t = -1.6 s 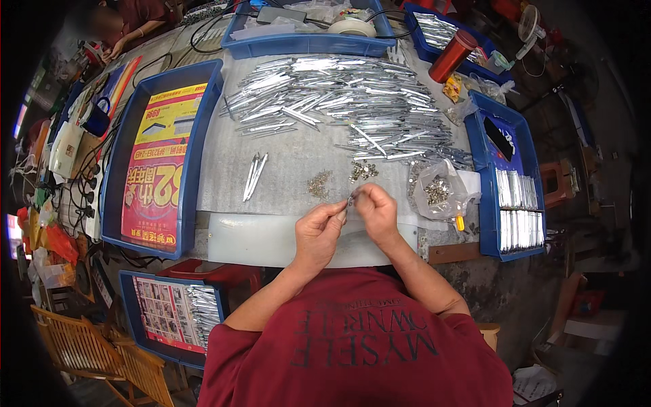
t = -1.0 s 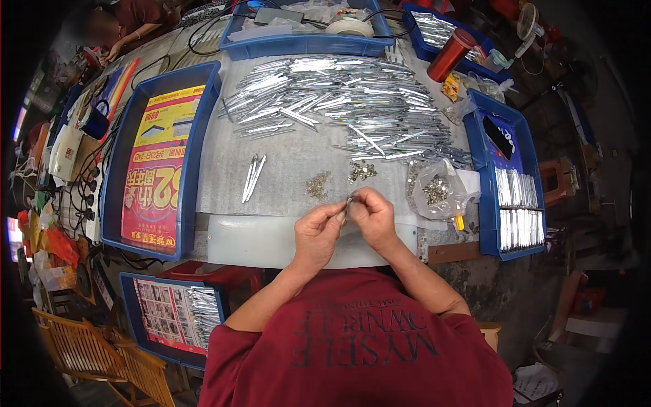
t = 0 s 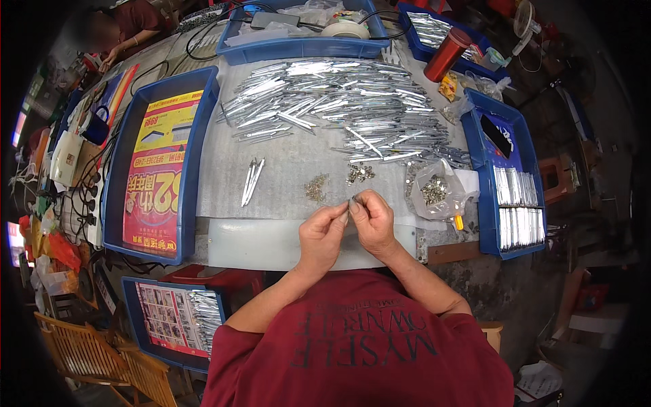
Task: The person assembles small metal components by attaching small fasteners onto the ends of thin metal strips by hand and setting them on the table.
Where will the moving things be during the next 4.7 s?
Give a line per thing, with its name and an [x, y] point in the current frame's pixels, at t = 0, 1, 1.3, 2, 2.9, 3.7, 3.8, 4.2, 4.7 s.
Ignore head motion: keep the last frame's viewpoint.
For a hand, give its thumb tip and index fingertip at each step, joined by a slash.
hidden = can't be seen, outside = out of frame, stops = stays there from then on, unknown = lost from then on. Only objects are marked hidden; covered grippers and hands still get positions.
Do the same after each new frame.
thin silver metal strip: [346, 209] [335, 241] [369, 231] [370, 220] hidden [244, 181] stops
thin silver metal strip: hidden hidden hidden hidden [271, 132] [299, 156] [322, 185] [347, 226] [321, 225]
left hand: [344, 215]/[347, 205] [323, 258]/[337, 242] [357, 244]/[369, 231] [356, 231]/[369, 218] [262, 143]/[262, 137] [289, 164]/[289, 159] [309, 190]/[308, 185] [342, 233]/[340, 225] [321, 229]/[323, 223]
right hand: [351, 203]/[354, 205] [383, 214]/[382, 214] [387, 213]/[385, 211] [390, 213]/[386, 211] [388, 213]/[384, 212] [383, 212]/[381, 212] [381, 213]/[379, 212] [359, 221]/[358, 215] [341, 193]/[342, 190]

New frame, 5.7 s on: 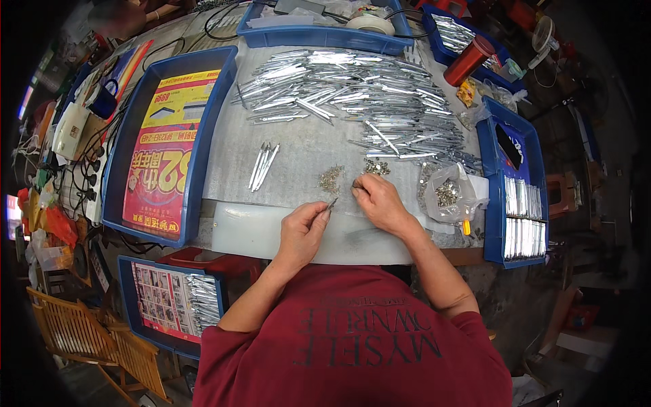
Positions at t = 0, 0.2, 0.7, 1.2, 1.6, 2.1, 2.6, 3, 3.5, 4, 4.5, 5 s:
thin silver metal strip: [328, 208] [333, 204] [338, 204] [342, 205] [343, 205] [345, 204] [346, 206] [340, 206] [336, 206] stops
left hand: [326, 212]/[328, 206] [330, 209]/[330, 202] [336, 212]/[335, 204] [339, 212]/[338, 205] [341, 213]/[340, 208] [345, 213]/[345, 209] [345, 212]/[344, 209] [340, 212]/[338, 207] [333, 213]/[333, 209] stops
right hand: [358, 191]/[359, 187] [357, 201]/[356, 199] [348, 208]/[349, 209] [349, 207]/[344, 210] [351, 205]/[351, 204] [352, 205]/[355, 203] [362, 198]/[359, 202] [385, 184]/[385, 179] [370, 180]/[371, 180] [375, 185]/[377, 186] [371, 186]/[372, 183] [372, 183]/[374, 181]

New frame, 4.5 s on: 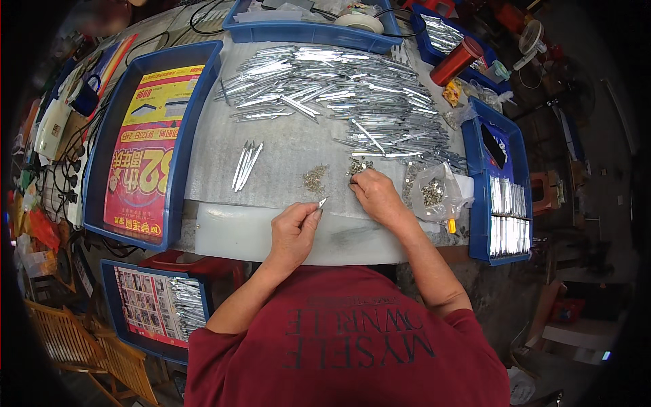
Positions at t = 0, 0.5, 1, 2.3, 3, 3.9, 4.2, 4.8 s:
thin silver metal strip: [319, 206] [319, 205] [320, 201] [341, 198] stops
left hand: [317, 210]/[317, 208] [318, 211]/[317, 206] [318, 209]/[319, 199] [337, 203]/[341, 192] stops
right hand: [355, 185]/[356, 182] [356, 182]/[358, 179] [349, 188]/[352, 188] [351, 191]/[342, 197] [351, 191]/[341, 196] [348, 191]/[342, 198] [352, 189]/[344, 196] [354, 184]/[348, 194]

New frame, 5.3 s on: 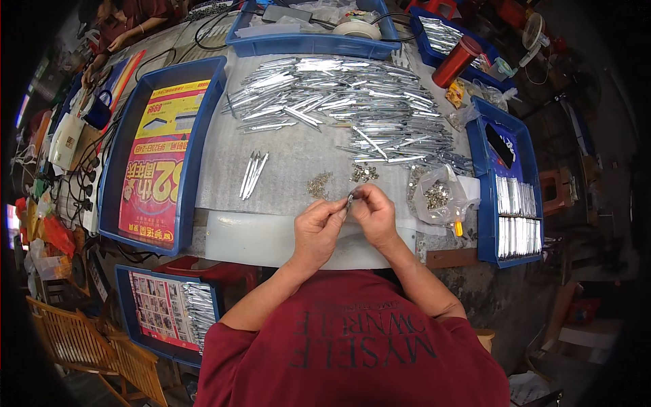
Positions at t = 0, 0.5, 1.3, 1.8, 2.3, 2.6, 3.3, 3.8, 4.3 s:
thin silver metal strip: [347, 205] [351, 203] [371, 205] [368, 199] [370, 202] [364, 205] [330, 240] [362, 229] [375, 227]
left hand: [343, 211]/[348, 200] [345, 210]/[348, 200] [361, 213]/[365, 201] [359, 211]/[363, 199] [360, 213]/[364, 201] [360, 216]/[363, 206] [318, 252]/[332, 240] [351, 242]/[367, 230] [362, 241]/[374, 228]
right hand: [357, 193]/[353, 197] [354, 199]/[357, 199] [374, 202]/[373, 207] [369, 198]/[370, 203] [370, 202]/[372, 205] [367, 204]/[370, 206] unknown

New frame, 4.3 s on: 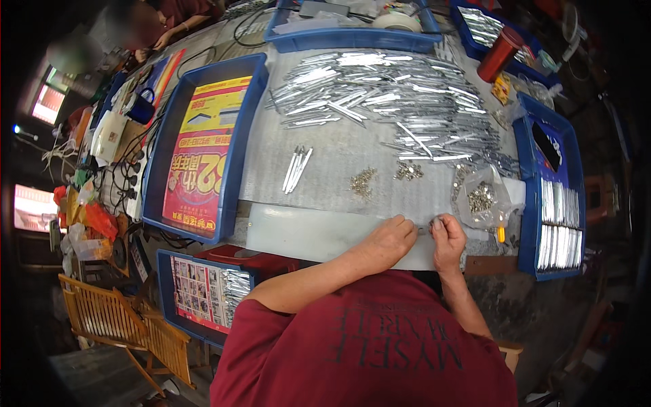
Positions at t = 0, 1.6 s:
thin silver metal strip: [418, 228] [264, 168]
left hand: [403, 241]/[416, 229] [150, 373]/[226, 393]

